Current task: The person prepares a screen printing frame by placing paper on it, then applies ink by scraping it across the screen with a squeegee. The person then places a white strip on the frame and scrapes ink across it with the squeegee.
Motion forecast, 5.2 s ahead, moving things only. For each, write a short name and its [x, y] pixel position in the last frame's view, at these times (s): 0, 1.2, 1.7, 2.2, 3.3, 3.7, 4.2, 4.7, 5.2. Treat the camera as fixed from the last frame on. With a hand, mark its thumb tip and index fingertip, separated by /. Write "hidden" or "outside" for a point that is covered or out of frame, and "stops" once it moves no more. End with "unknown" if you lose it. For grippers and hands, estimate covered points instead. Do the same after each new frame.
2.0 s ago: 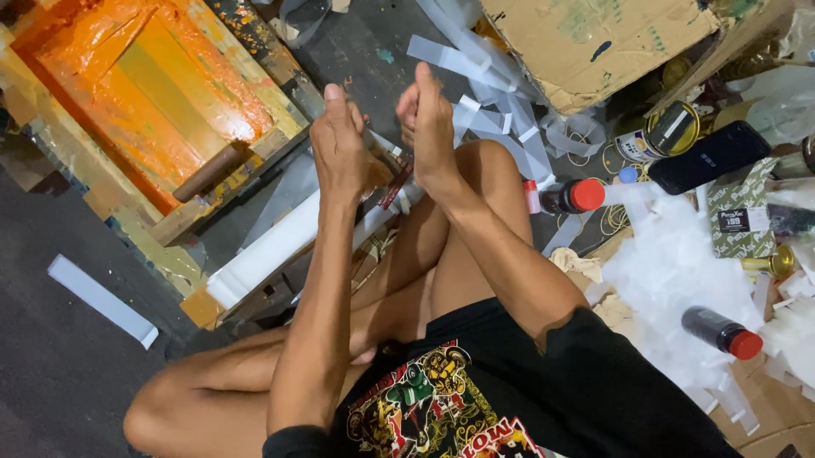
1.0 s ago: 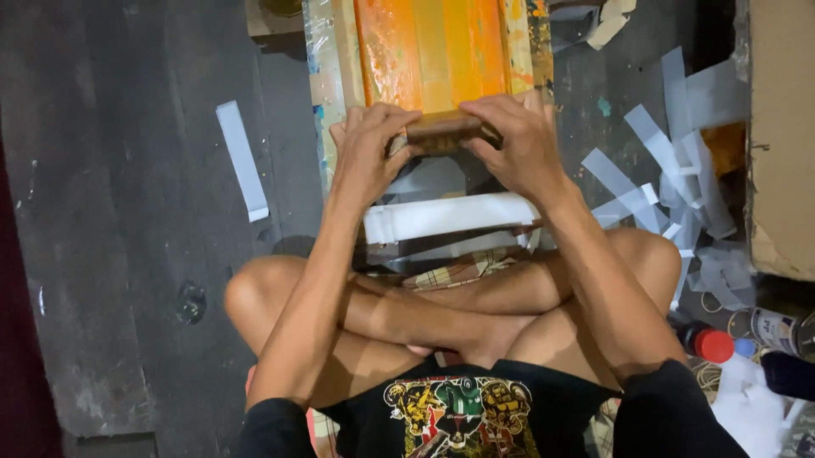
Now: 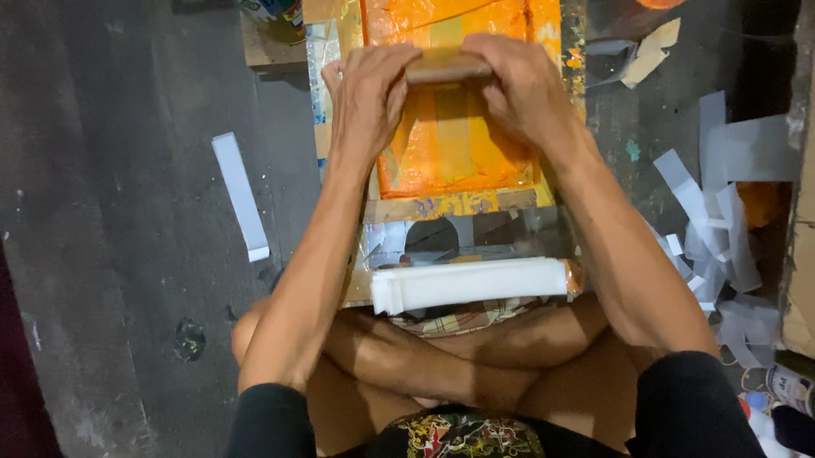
wooden squeegee: [448, 67] [468, 208] [444, 59] [449, 91] [464, 215] [444, 112] [441, 68] [466, 203] [466, 248]
left hand: [405, 79]/[418, 46] [429, 191]/[440, 177] [402, 65]/[412, 41] [410, 90]/[418, 73] [424, 193]/[434, 180] [406, 111]/[414, 89] [401, 67]/[411, 46] [421, 184]/[430, 173] [418, 212]/[425, 202]
right hand: [490, 76]/[462, 44] [485, 184]/[475, 174] [470, 55]/[464, 33] [477, 80]/[464, 65] [481, 187]/[477, 186] [480, 107]/[464, 84] [475, 63]/[459, 41] [481, 181]/[479, 178] [490, 219]/[479, 215]

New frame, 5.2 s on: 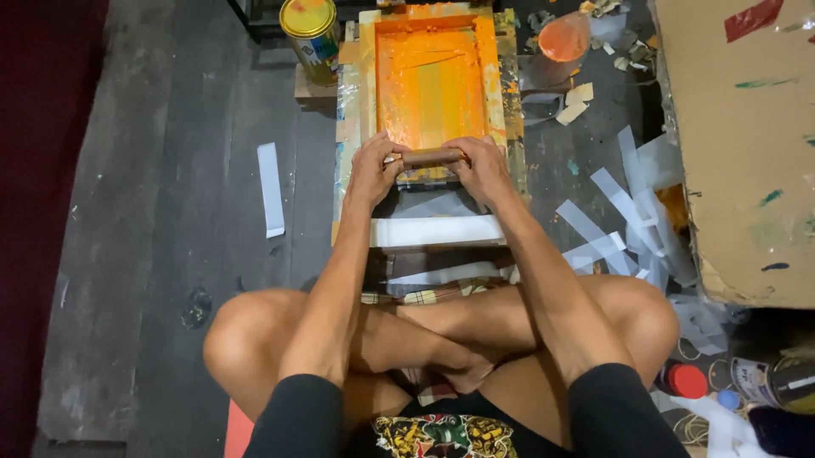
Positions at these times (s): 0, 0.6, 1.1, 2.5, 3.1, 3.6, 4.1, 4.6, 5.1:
wooden squeegee: [430, 156] [438, 147] [425, 66] [437, 139] [424, 67] [422, 74] [438, 138] [437, 140] [426, 80]
left hand: [402, 167]/[406, 155] [412, 155]/[416, 144] [400, 76]/[403, 61] [412, 147]/[416, 138] [399, 73]/[402, 60] [397, 80]/[401, 68] [410, 150]/[414, 142] [409, 148]/[413, 142] [403, 89]/[406, 72]
right hand: [452, 160]/[443, 152] [459, 151]/[449, 142] [445, 65]/[437, 47] [452, 144]/[452, 139] [441, 66]/[434, 51] [433, 69]/[424, 64] [457, 140]/[452, 133] [452, 147]/[450, 140] [439, 76]/[433, 66]

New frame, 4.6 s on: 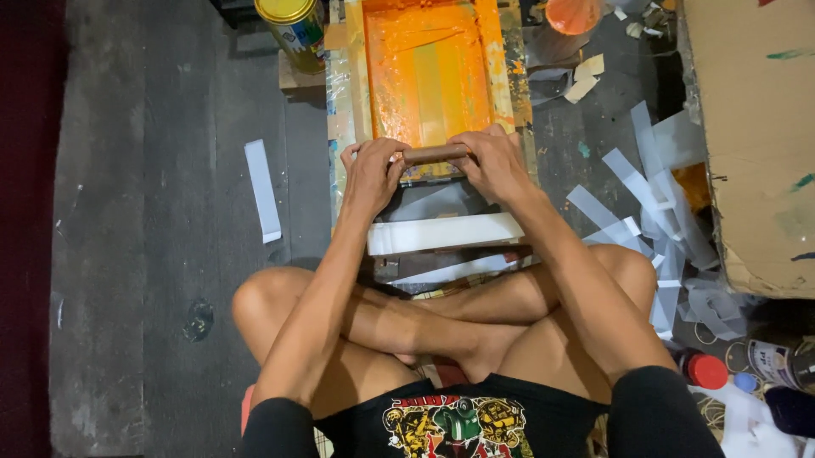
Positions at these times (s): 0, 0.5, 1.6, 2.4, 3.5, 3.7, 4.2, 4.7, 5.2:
wooden squeegee: [436, 154] [406, 47] [434, 158] [424, 105] [418, 117] [428, 150] [430, 155] [400, 57] [396, 32]
left hand: [404, 163]/[409, 157] [394, 93]/[396, 74] [406, 171]/[411, 164] [402, 140]/[407, 129] [400, 149]/[402, 139] [404, 167]/[407, 160] [405, 166]/[408, 164] [393, 103]/[393, 86] [385, 83]/[388, 66]
right hand: [453, 160]/[450, 153] [434, 79]/[427, 68] [458, 160]/[453, 155] [454, 122]/[454, 127] [461, 143]/[442, 133] [466, 156]/[454, 152] [454, 163]/[448, 155] [433, 93]/[428, 76] [434, 71]/[421, 58]

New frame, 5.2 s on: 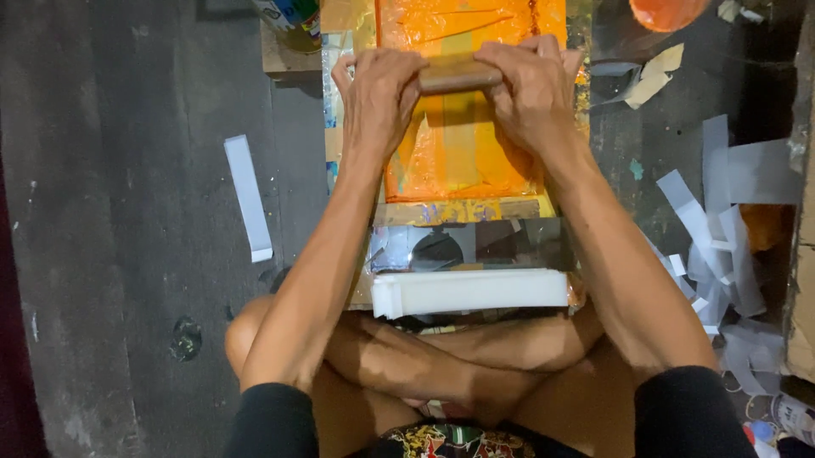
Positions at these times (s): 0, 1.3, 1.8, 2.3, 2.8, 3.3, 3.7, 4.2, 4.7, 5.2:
wooden squeegee: [458, 76] [564, 138] [570, 145] [560, 121] stops
wooden screen printing frame with orange ink: [461, 92] [468, 97] [475, 101] [480, 105] [487, 83] [477, 102] [468, 110] [464, 93] stops
translucent white strip: hidden hidden hidden [476, 196] [434, 166] [478, 272] [494, 260] [218, 212] [255, 191] [286, 169]
left hand: [417, 82]/[423, 61] [445, 219]/[387, 126] [413, 216]/[368, 142] [403, 172]/[315, 112] [395, 132]/[302, 73] [414, 198]/[349, 121] [408, 213]/[355, 150] [202, 188]/[234, 189] [261, 194]/[268, 192] [284, 187]/[285, 180]
right hand: [488, 73]/[471, 55] [555, 154]/[572, 161] [557, 152]/[582, 171] [493, 251]/[489, 242] [484, 222]/[474, 214] [573, 254]/[571, 254] [569, 221]/[563, 209] [267, 235]/[245, 189] [277, 196]/[279, 196] [316, 183]/[317, 179]

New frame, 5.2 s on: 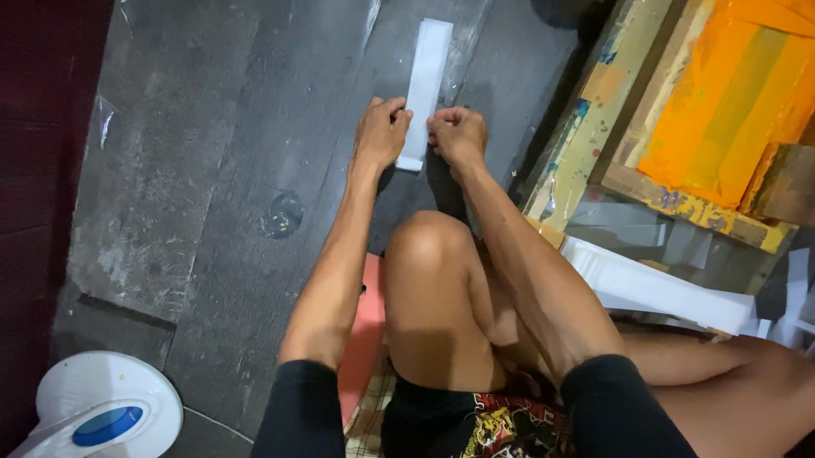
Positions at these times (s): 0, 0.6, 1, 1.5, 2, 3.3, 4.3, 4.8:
wooden screen printing frame with orange ink: [736, 102] [736, 102] [736, 102] [736, 102] [736, 102] [685, 103] [806, 83] [790, 82]
translucent white strip: hidden hidden hidden hidden hidden [682, 256] [690, 168] [677, 156]
stack of white strips: [658, 288] [658, 288] [658, 288] [612, 233] [611, 247] [597, 273] stops
left hand: [406, 111]/[402, 104] [427, 108]/[428, 100] [587, 200]/[595, 186] [547, 235]/[574, 200] [563, 223]/[573, 215] [546, 180]/[545, 117] [748, 112]/[749, 68] [744, 114]/[738, 60]
right hand: [433, 123]/[434, 119] [461, 118]/[462, 109] [655, 221]/[660, 209] [602, 247]/[624, 219] [611, 258]/[634, 236] [707, 244]/[702, 230] [635, 235]/[639, 213] [631, 230]/[634, 204]

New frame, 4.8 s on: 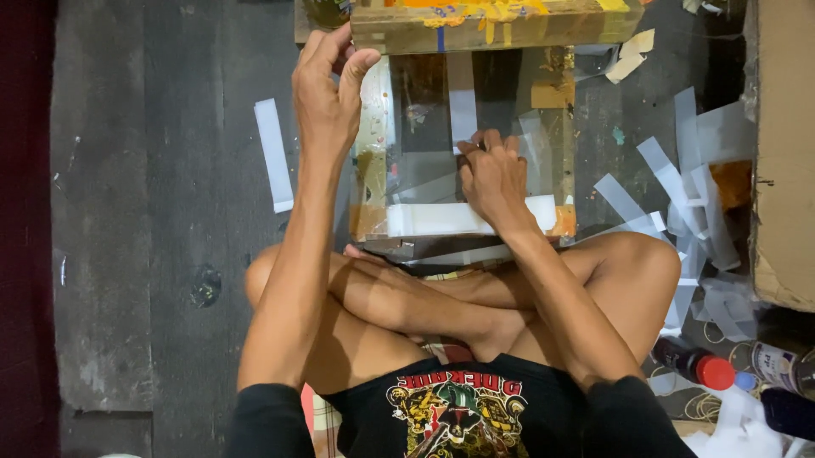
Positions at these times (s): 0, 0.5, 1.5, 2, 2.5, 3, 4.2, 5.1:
wooden squeegee: [535, 71] [535, 71] [535, 71] [535, 71] [535, 71] [464, 16] [466, 124] [451, 33]
wooden screen printing frame with orange ink: [484, 13] [485, 14] [457, 53] stops
stack of white strips: [469, 218] [469, 218] [469, 218] [467, 194] [463, 215] stops
left hand: [381, 51]/[364, 24] [383, 49]/[367, 21] [399, 141]/[374, 112] [419, 216]/[430, 181] [434, 151]/[424, 125] [414, 46]/[399, 6] [443, 137]/[436, 126] [417, 38]/[423, 21]
right hand: [469, 165]/[462, 146] [470, 164]/[464, 143] [485, 205]/[491, 168] [505, 212]/[496, 182] [550, 112]/[584, 93] [477, 29]/[474, 5] [472, 138]/[482, 106] [468, 29]/[468, 16]

